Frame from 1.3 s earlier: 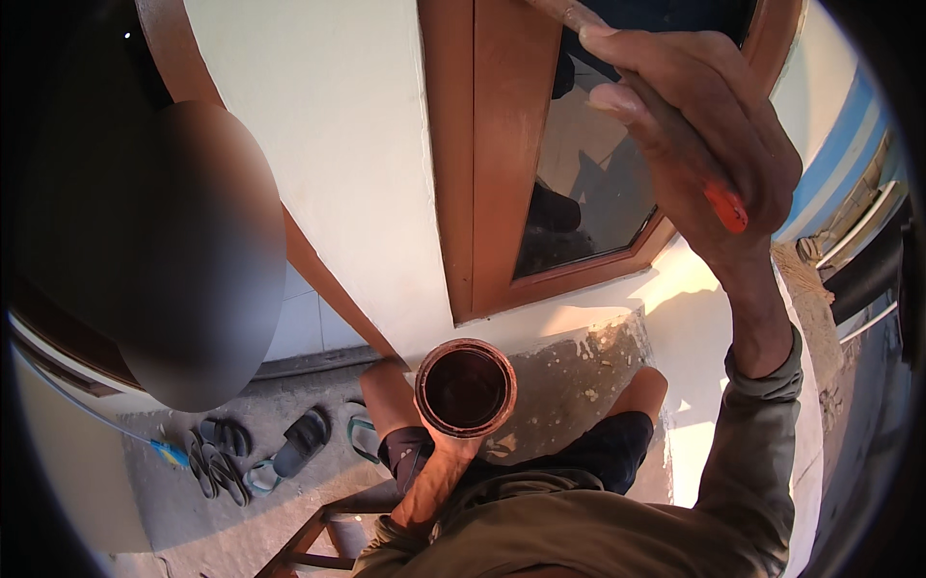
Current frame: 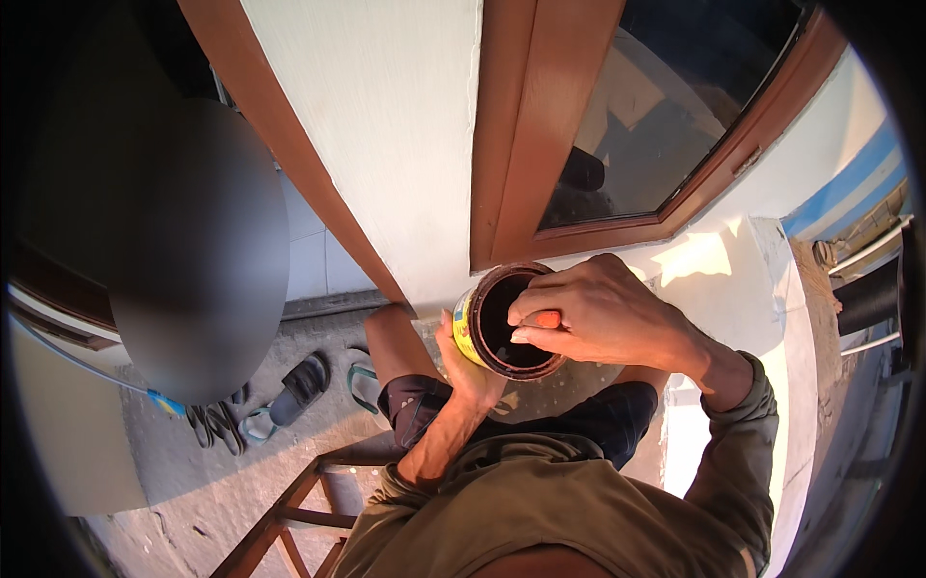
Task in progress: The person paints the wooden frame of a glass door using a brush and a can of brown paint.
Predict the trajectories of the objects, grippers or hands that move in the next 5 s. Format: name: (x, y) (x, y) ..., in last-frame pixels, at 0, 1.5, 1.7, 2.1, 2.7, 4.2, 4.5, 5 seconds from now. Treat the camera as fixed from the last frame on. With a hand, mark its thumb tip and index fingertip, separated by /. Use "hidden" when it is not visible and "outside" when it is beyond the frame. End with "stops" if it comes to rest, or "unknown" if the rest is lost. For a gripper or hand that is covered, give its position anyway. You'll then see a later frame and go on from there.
can of brown paint with yellow label: (506, 324) (480, 308) (474, 311) (471, 317) (461, 323) stops
paintbrush with orange-tipped handle: (532, 319) (563, 238) (598, 148) (581, 190) (629, 72) (605, 86) (596, 108) (570, 154)
left hand: (436, 313)/(491, 290) (412, 323)/(457, 291) (409, 323)/(450, 289) (404, 327)/(443, 294) (400, 328)/(438, 296) (398, 330)/(433, 297) stops
right hand: (529, 336)/(531, 321) (575, 238)/(570, 221) (610, 165)/(610, 141) (591, 200)/(597, 180) (641, 89)/(647, 63) (617, 101)/(618, 77) (605, 124)/(606, 99) (582, 166)/(578, 147)

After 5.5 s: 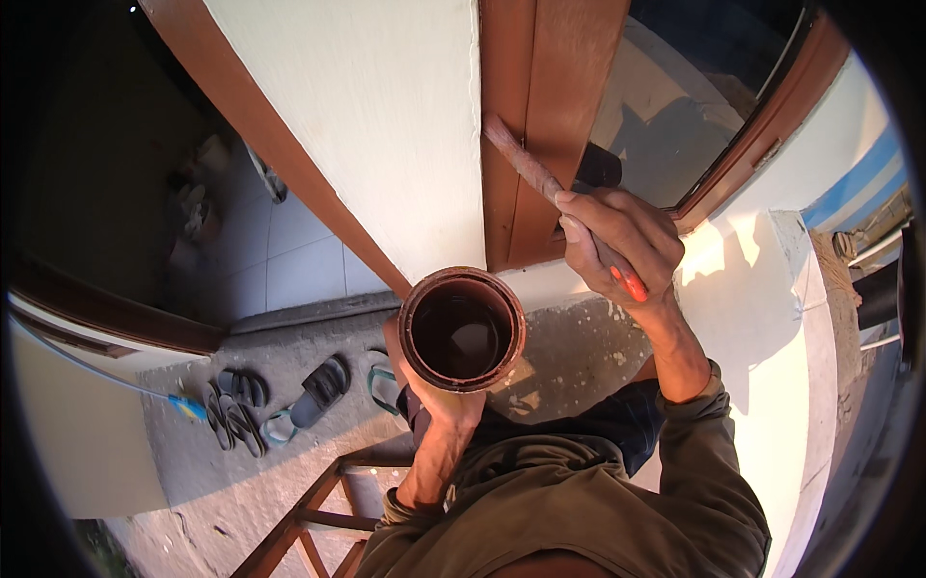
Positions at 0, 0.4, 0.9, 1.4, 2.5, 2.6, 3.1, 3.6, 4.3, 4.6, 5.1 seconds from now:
can of brown paint with yellow label: (462, 329) (457, 331) (459, 329) (453, 329) (419, 323) (422, 324) (423, 327) (430, 326) (436, 325) stops
paintbrush with orange-tipped handle: (564, 201) (550, 229) (597, 145) (572, 189) (521, 282) (521, 287) (532, 247) (540, 225) (531, 243) (525, 254) (540, 256)
left hand: (406, 338)/(433, 302) (398, 340)/(428, 306) (398, 339)/(425, 304) (400, 336)/(431, 301) (383, 340)/(420, 292) (382, 342)/(422, 293) stops
right hand: (572, 212)/(569, 195) (561, 239)/(551, 223) (598, 181)/(593, 158) (583, 209)/(567, 181) (524, 295)/(520, 278) (526, 295)/(520, 281) (535, 252)/(529, 230) (538, 237)/(545, 211) (542, 258)/(536, 242) (537, 273)/(528, 256) (542, 269)/(530, 251)

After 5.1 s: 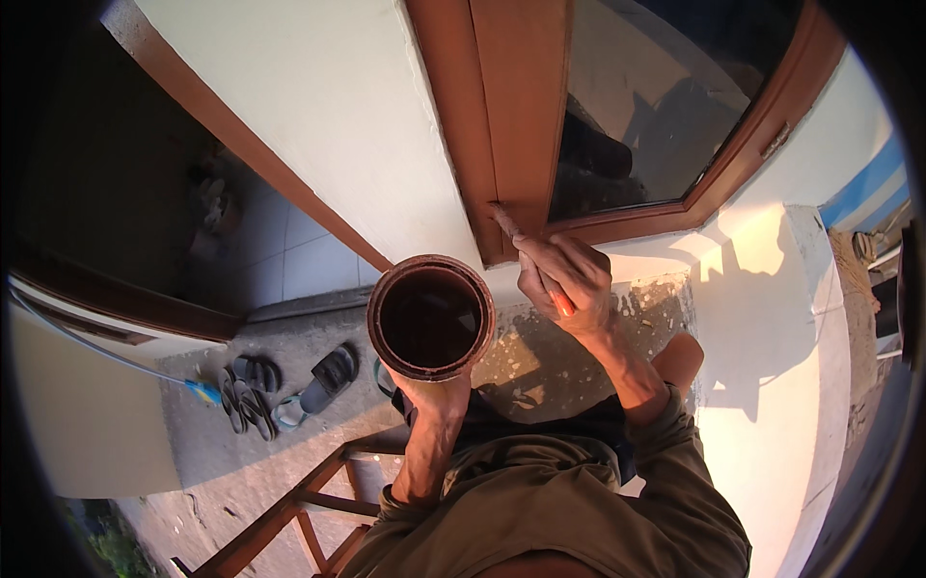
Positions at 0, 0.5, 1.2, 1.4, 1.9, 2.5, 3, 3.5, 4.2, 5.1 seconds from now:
can of brown paint with yellow label: (431, 318) (418, 315) (410, 313) (406, 315) (392, 319) (402, 320) (375, 324) hidden hidden hidden
paintbrush with orange-tipped handle: (525, 249) (513, 266) (516, 262) (513, 258) (503, 282) (515, 213) outside (609, 204) (594, 94) (569, 176)
left hand: (375, 337)/(412, 294) (371, 336)/(408, 296) (365, 333)/(401, 288) (365, 334)/(402, 290) (369, 337)/(405, 285) (374, 325)/(413, 274) (305, 291)/(370, 236) unknown
right hand: (529, 262)/(513, 244) (519, 290)/(505, 272) (525, 271)/(511, 259) (525, 280)/(512, 267) (511, 295)/(503, 286) (525, 235)/(503, 202) (736, 40)/outside (649, 226)/(606, 221) (624, 117)/(593, 107) (576, 190)/(553, 197)

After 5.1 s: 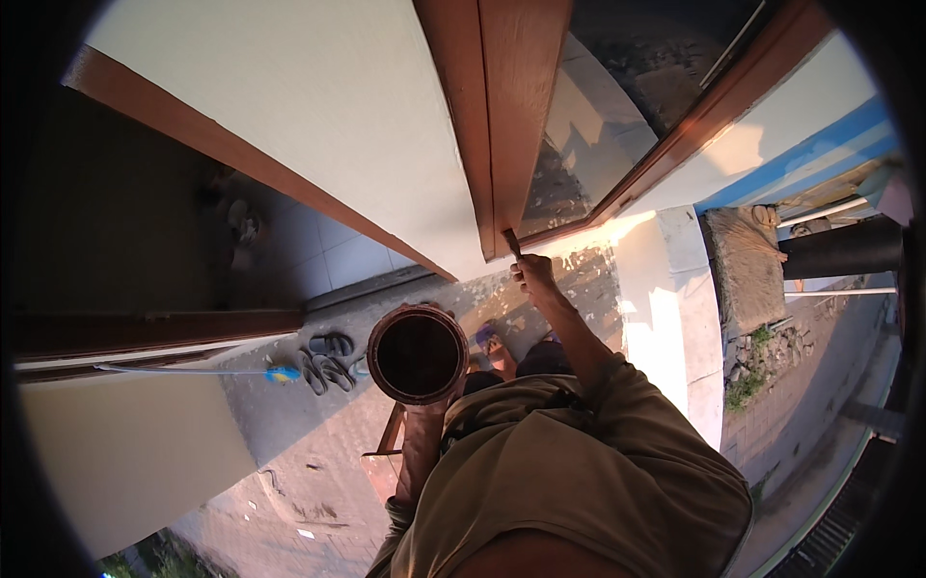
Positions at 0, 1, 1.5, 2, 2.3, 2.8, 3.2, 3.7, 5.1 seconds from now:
paintbrush with orange-tipped handle: (517, 253) (518, 256) (521, 260) (532, 245) (537, 229) (521, 245) (513, 245) (518, 228) (539, 214)
left hand: (408, 345)/(412, 307) (396, 340)/(408, 302) (378, 342)/(400, 300) (378, 341)/(403, 298) (387, 334)/(411, 296) (387, 334)/(414, 296) (380, 339)/(406, 303) (390, 331)/(413, 301) (390, 329)/(416, 297)
right hand: (519, 259)/(512, 260) (523, 262)/(516, 255) (525, 267)/(519, 266) (536, 251)/(527, 246) (544, 239)/(534, 229) (525, 255)/(519, 245) (519, 257)/(511, 256) (524, 245)/(514, 236) (550, 230)/(536, 220)

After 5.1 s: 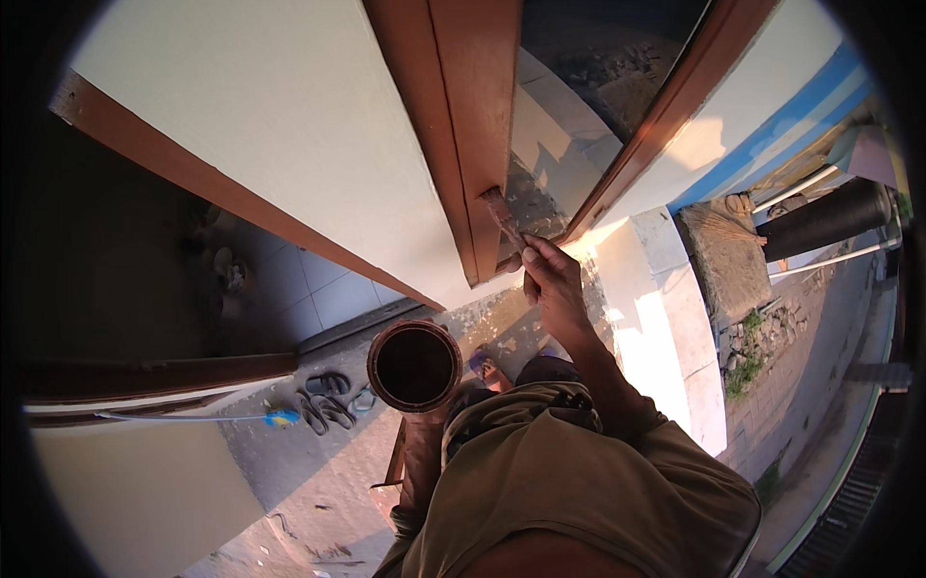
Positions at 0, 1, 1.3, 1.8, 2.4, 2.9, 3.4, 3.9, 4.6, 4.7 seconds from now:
can of brown paint with yellow label: (415, 367) (413, 370) (418, 364) (411, 371) (410, 367) (418, 360) (428, 354) (440, 340) (477, 335) (475, 337)
paintbrush with orange-tipped handle: (514, 234) (524, 260) (516, 244) (511, 267) (550, 171) (522, 234) (532, 223) (564, 239) hidden outside
left hand: (386, 358)/(406, 325) (406, 363)/(410, 326) (393, 365)/(405, 327) (383, 371)/(396, 333) (389, 367)/(394, 336) (409, 357)/(400, 328) (423, 355)/(406, 322) (396, 349)/(420, 313) (426, 345)/(457, 308) (423, 350)/(452, 313)
right hand: (526, 248)/(512, 240) (531, 286)/(531, 272) (518, 259)/(520, 236) (521, 283)/(517, 272) (553, 220)/(557, 184) (530, 252)/(529, 237) (544, 246)/(544, 226) (566, 277)/(555, 238) unknown

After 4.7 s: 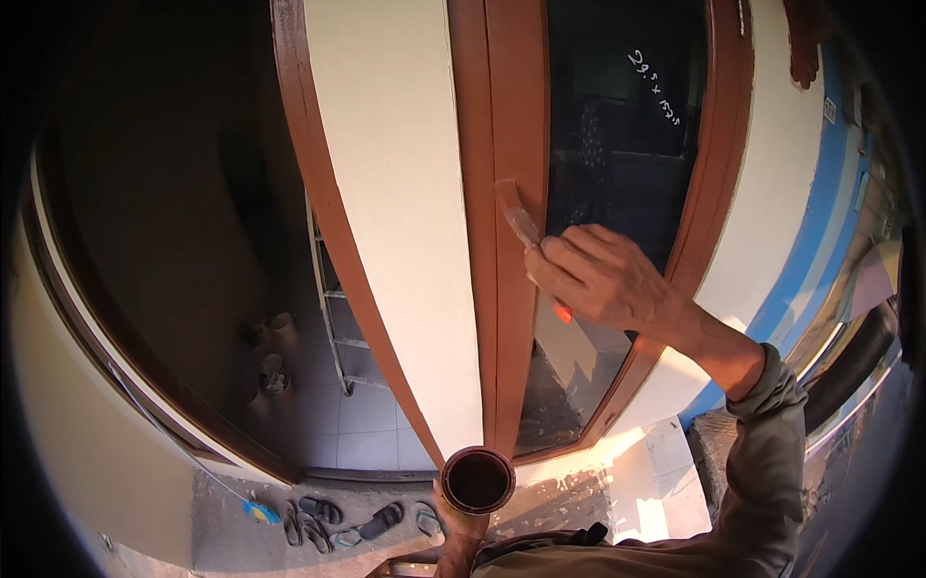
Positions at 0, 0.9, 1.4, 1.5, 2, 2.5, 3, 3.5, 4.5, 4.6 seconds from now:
can of brown paint with yellow label: (477, 481) (482, 541) (478, 537) (481, 525) (539, 487) (560, 478) (537, 482) (509, 496) (501, 511) (501, 512)
paintbrush with orange-tipped handle: (532, 246) (522, 428) (524, 410) (541, 447) (556, 460) (602, 421) (591, 454) (560, 419) (539, 408) (539, 409)
left hand: (434, 479)/(465, 459) (494, 535)/(469, 513) (468, 534)/(465, 513) (447, 525)/(464, 502) (488, 488)/(520, 464) (508, 491)/(534, 464) (523, 490)/(519, 469) (516, 492)/(505, 476) (498, 502)/(488, 484) (499, 502)/(489, 484)
right hand: (545, 270)/(539, 260) (527, 435)/(522, 428) (536, 423)/(524, 416) (545, 446)/(536, 437) (558, 462)/(554, 458) (613, 415)/(607, 415) (618, 452)/(606, 449) (578, 446)/(573, 416) (559, 439)/(552, 406) (557, 437)/(551, 406)

